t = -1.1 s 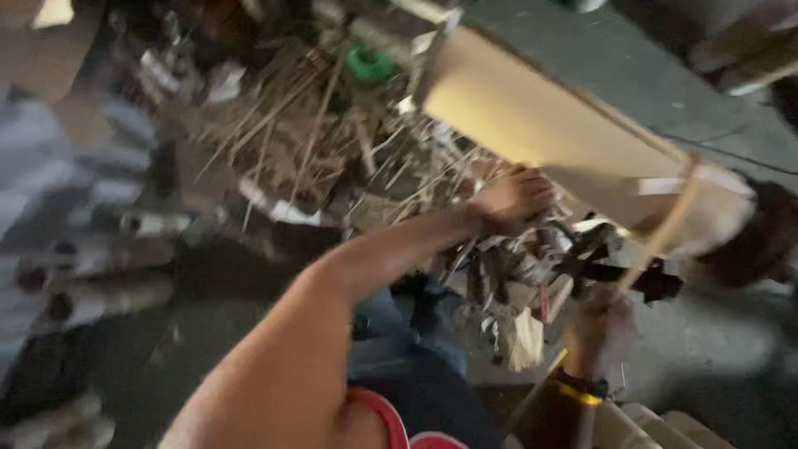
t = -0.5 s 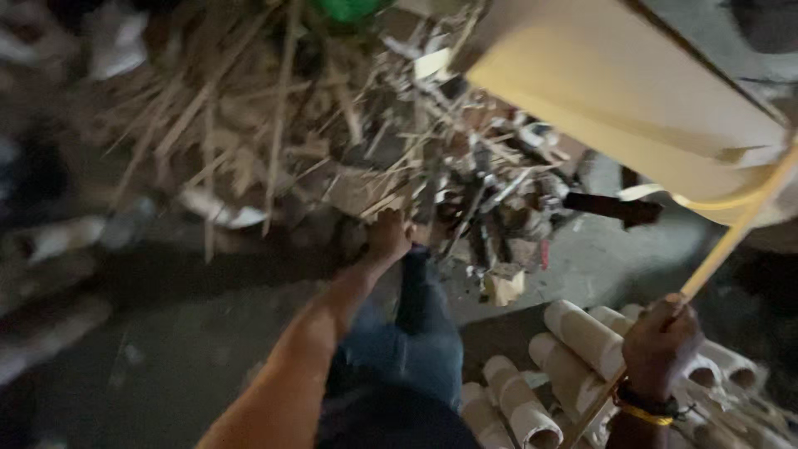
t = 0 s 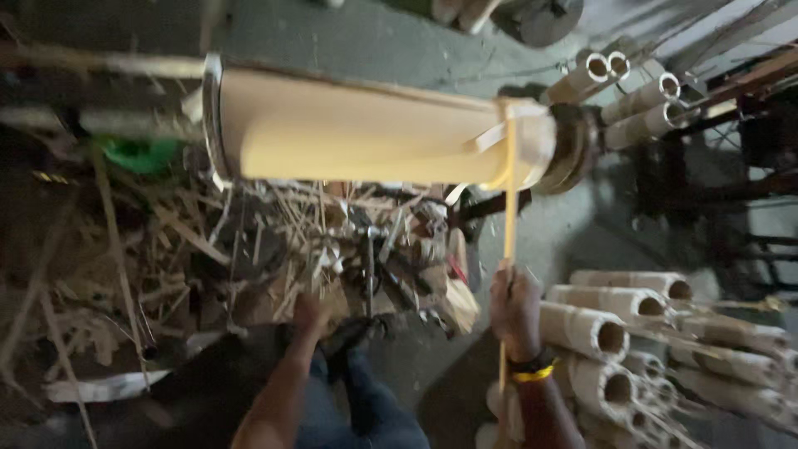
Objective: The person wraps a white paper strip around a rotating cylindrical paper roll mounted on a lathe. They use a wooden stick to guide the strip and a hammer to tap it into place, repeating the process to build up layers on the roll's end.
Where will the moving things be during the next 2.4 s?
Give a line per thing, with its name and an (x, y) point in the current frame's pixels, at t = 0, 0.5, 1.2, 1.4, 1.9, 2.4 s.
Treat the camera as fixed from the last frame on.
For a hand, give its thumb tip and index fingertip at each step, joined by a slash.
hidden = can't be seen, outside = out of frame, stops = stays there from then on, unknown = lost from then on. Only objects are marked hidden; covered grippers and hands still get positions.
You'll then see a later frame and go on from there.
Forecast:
long tan paper strip: (510, 227) (482, 215) (483, 244) (491, 242) (494, 233) (482, 238)
flat dark metal tapping bar: (313, 272) (416, 199) (471, 144) (482, 135) (454, 134) (484, 140)
left hand: (328, 298)/(304, 287) (417, 231)/(416, 218) (469, 174)/(464, 168) (476, 166)/(470, 159) (482, 145)/(487, 145) (485, 151)/(482, 158)
right hand: (502, 268)/(499, 278) (473, 268)/(474, 257) (484, 333)/(472, 349) (488, 327)/(474, 338) (493, 329)/(480, 346) (482, 324)/(469, 337)

